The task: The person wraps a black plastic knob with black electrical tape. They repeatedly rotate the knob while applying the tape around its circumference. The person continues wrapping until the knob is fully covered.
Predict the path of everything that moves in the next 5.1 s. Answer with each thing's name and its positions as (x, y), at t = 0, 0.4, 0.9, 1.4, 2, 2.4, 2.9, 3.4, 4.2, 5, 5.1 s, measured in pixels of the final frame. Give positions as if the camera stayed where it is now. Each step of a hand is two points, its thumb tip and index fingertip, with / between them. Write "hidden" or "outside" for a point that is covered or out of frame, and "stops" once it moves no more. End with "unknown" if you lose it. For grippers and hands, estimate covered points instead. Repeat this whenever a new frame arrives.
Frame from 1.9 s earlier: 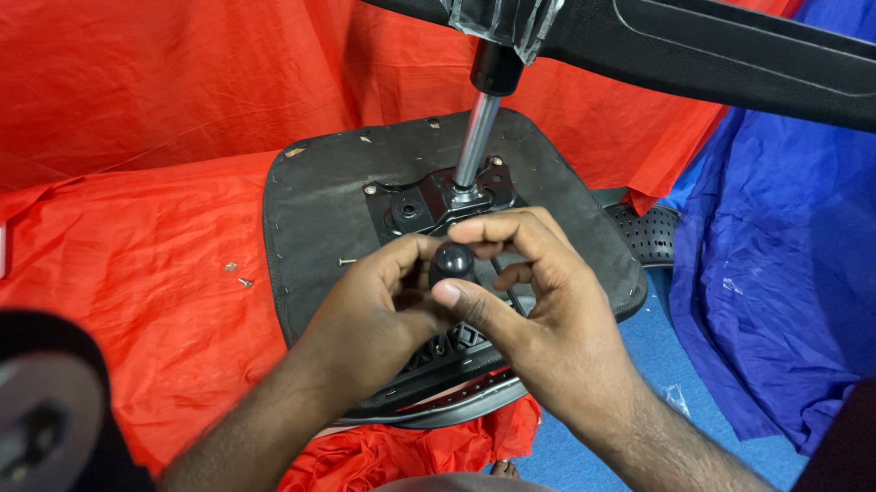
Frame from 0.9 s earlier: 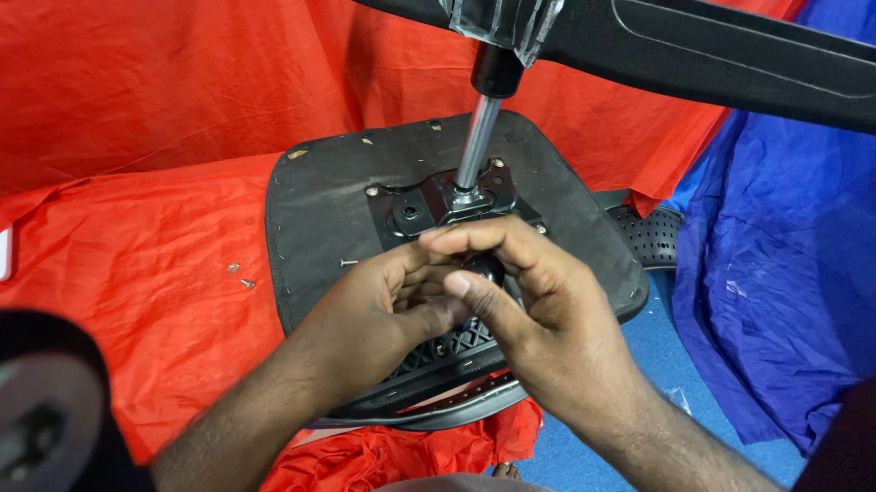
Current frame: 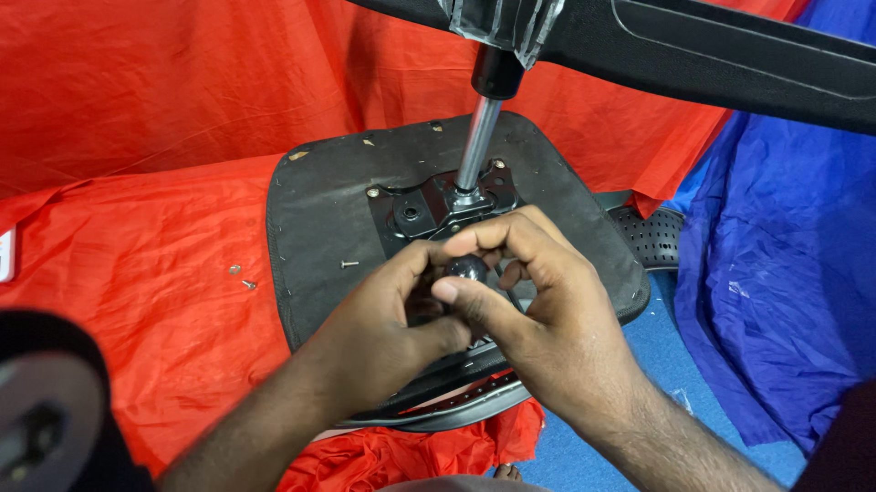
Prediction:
left hand: (469, 331)/(477, 276) (471, 333)/(470, 284) (470, 324)/(473, 277) (456, 331)/(477, 281) (461, 327)/(467, 287) (451, 328)/(468, 285) (455, 310)/(471, 271) (455, 315)/(473, 270) (460, 323)/(449, 275) (463, 317)/(461, 263) (476, 319)/(463, 276)
right hand: (444, 293)/(449, 257) (437, 302)/(456, 258) (441, 299)/(451, 252) (441, 295)/(450, 247) (432, 306)/(438, 258) (442, 299)/(443, 255) (454, 288)/(445, 247) (457, 293)/(445, 252) (435, 296)/(435, 245) (484, 291)/(461, 269) (477, 301)/(458, 264)

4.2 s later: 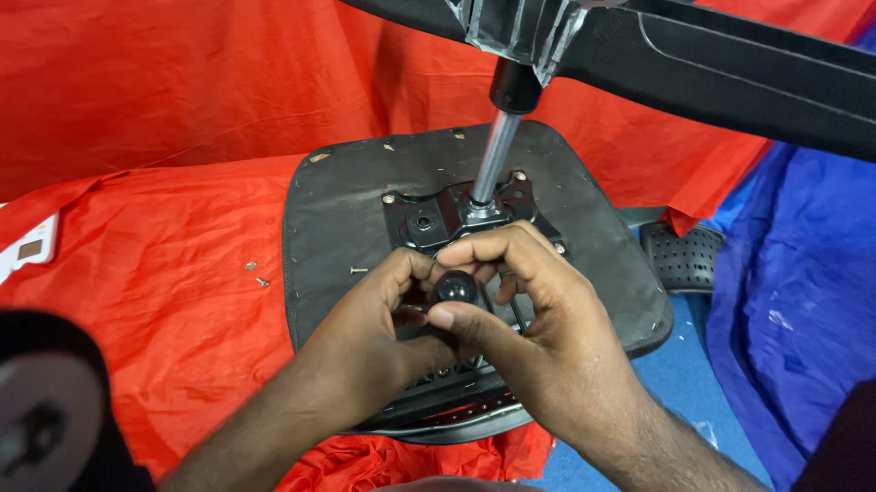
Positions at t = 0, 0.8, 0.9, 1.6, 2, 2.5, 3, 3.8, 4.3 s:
black-handled screwdriver: (454, 292) (468, 306) (472, 306) (471, 306) (466, 301) (463, 299) (464, 305) (454, 305) (448, 302)
left hand: (461, 344)/(455, 292) (464, 339)/(468, 282) (477, 342)/(468, 295) (475, 346)/(462, 309) (461, 339)/(466, 303) (465, 337)/(459, 293) (459, 342)/(451, 305) (456, 329)/(471, 290) (458, 343)/(482, 302)
right hand: (435, 318)/(439, 265) (483, 320)/(461, 295) (475, 330)/(458, 290) (436, 333)/(434, 302) (432, 323)/(437, 292) (437, 325)/(432, 291) (432, 325)/(434, 298) (456, 309)/(434, 284) (447, 314)/(435, 278)

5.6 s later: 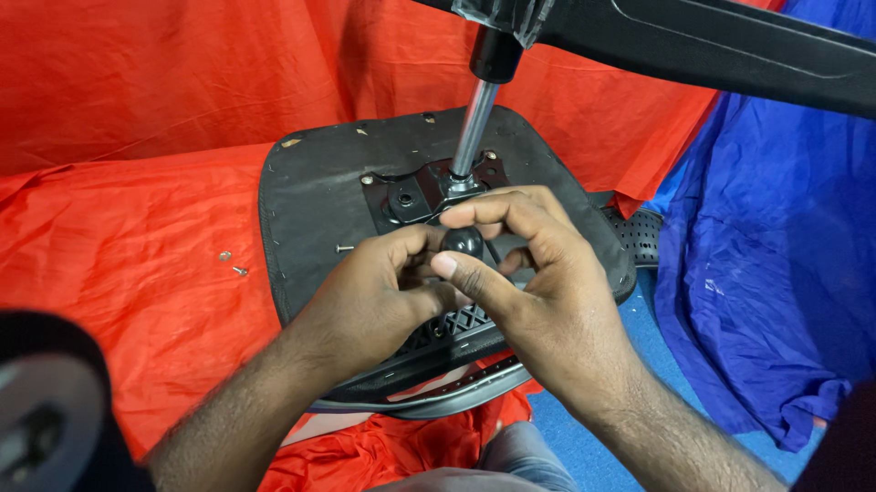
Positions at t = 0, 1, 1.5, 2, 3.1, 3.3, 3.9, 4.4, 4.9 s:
black-handled screwdriver: (460, 250) (453, 268) (456, 269) (454, 258) (427, 256) (432, 256) (439, 252) (451, 247) (468, 258)
left hand: (460, 290)/(471, 265) (457, 307)/(443, 295) (443, 299)/(455, 269) (446, 293)/(458, 254) (440, 288)/(443, 251) (439, 298)/(430, 267) (437, 286)/(450, 242) (451, 284)/(464, 251) (465, 290)/(484, 261)
right hand: (440, 265)/(445, 223) (460, 273)/(435, 248) (462, 267)/(437, 248) (445, 264)/(441, 241) (436, 269)/(413, 235) (416, 280)/(412, 242) (443, 254)/(421, 225) (450, 253)/(431, 220) (481, 260)/(454, 228)

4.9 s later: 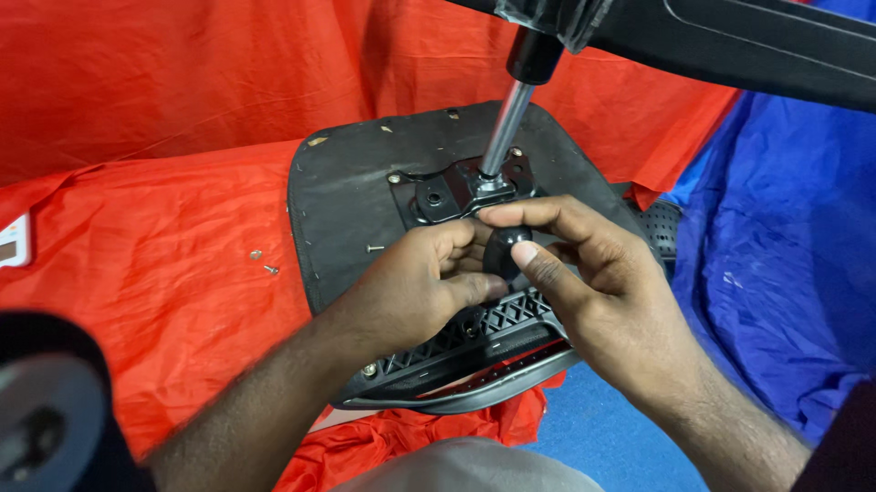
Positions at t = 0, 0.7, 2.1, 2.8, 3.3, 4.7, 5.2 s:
black-handled screwdriver: (504, 254) (509, 254) (486, 255) (489, 258) (484, 256) (486, 258) (491, 253)
left hand: (500, 285)/(517, 256) (482, 291)/(497, 263) (480, 303)/(475, 275) (490, 300)/(493, 264) (476, 293)/(489, 252) (488, 301)/(500, 266) (495, 297)/(503, 272)
right hand: (520, 256)/(492, 225) (492, 264)/(494, 238) (505, 255)/(486, 224) (495, 248)/(483, 226) (492, 241)/(477, 220) (491, 244)/(481, 222) (502, 239)/(487, 218)

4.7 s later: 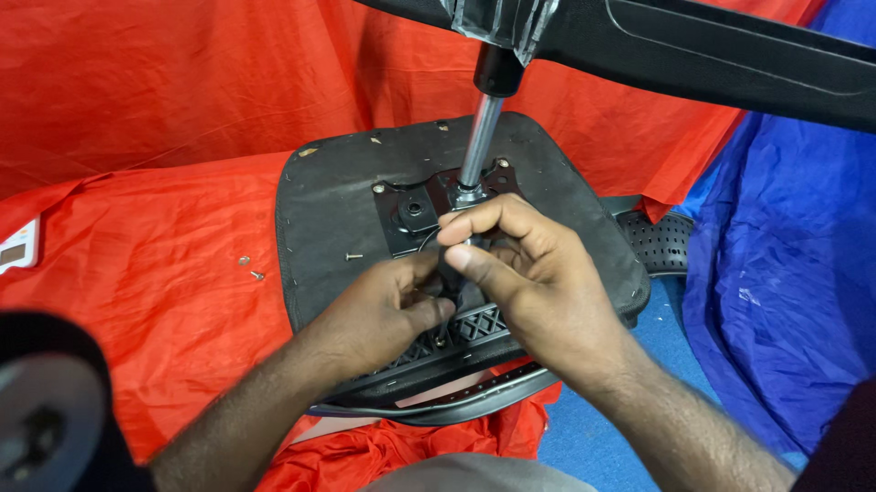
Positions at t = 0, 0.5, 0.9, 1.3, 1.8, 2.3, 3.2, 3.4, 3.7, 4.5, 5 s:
black-handled screwdriver: (454, 267) (460, 262) (460, 258) (456, 249) (458, 249) (455, 248) (457, 254) (457, 255) (455, 252) (448, 256) (450, 257)
left hand: (460, 308)/(476, 274) (467, 305)/(478, 280) (459, 306)/(460, 266) (462, 309)/(431, 290) (449, 302)/(436, 284) (459, 302)/(454, 271) (457, 314)/(458, 283) (463, 311)/(466, 257) (459, 300)/(462, 268) (452, 309)/(468, 284) (459, 305)/(469, 275)
right hand: (450, 252)/(442, 230) (463, 248)/(449, 227) (445, 259)/(453, 243) (439, 265)/(440, 225) (437, 265)/(443, 238) (445, 265)/(444, 226) (442, 271)/(432, 232) (440, 267)/(432, 244) (433, 273)/(432, 233) (441, 265)/(424, 222) (446, 254)/(426, 224)

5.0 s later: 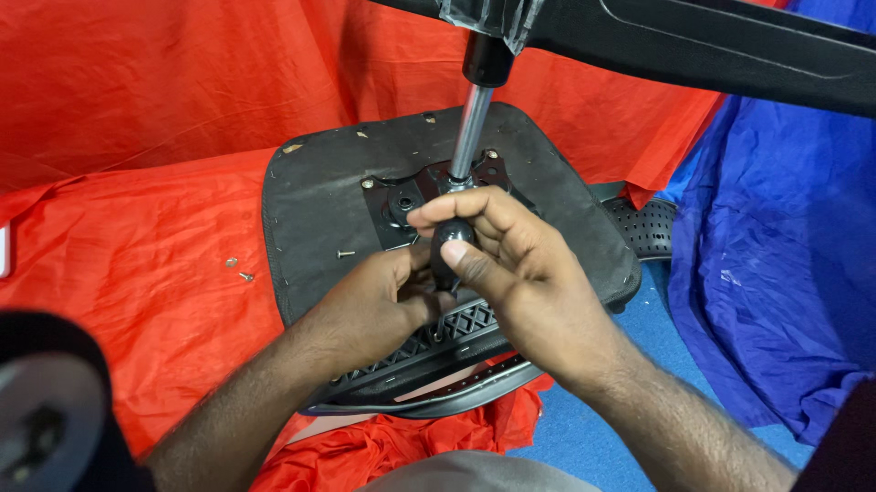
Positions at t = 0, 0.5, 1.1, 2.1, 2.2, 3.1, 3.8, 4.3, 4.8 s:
left hand: (459, 301)/(469, 270) (450, 300)/(469, 266) (463, 302)/(464, 283) (457, 300)/(463, 279) (456, 302)/(454, 280) (455, 305)/(452, 288) (464, 303)/(458, 266) (468, 304)/(459, 272) (462, 307)/(447, 270)
right hand: (447, 250)/(425, 220) (441, 263)/(417, 231) (456, 251)/(437, 218) (446, 260)/(436, 203) (434, 273)/(449, 211) (444, 272)/(438, 217) (433, 268)/(448, 226) (433, 263)/(450, 222) (434, 270)/(452, 223)

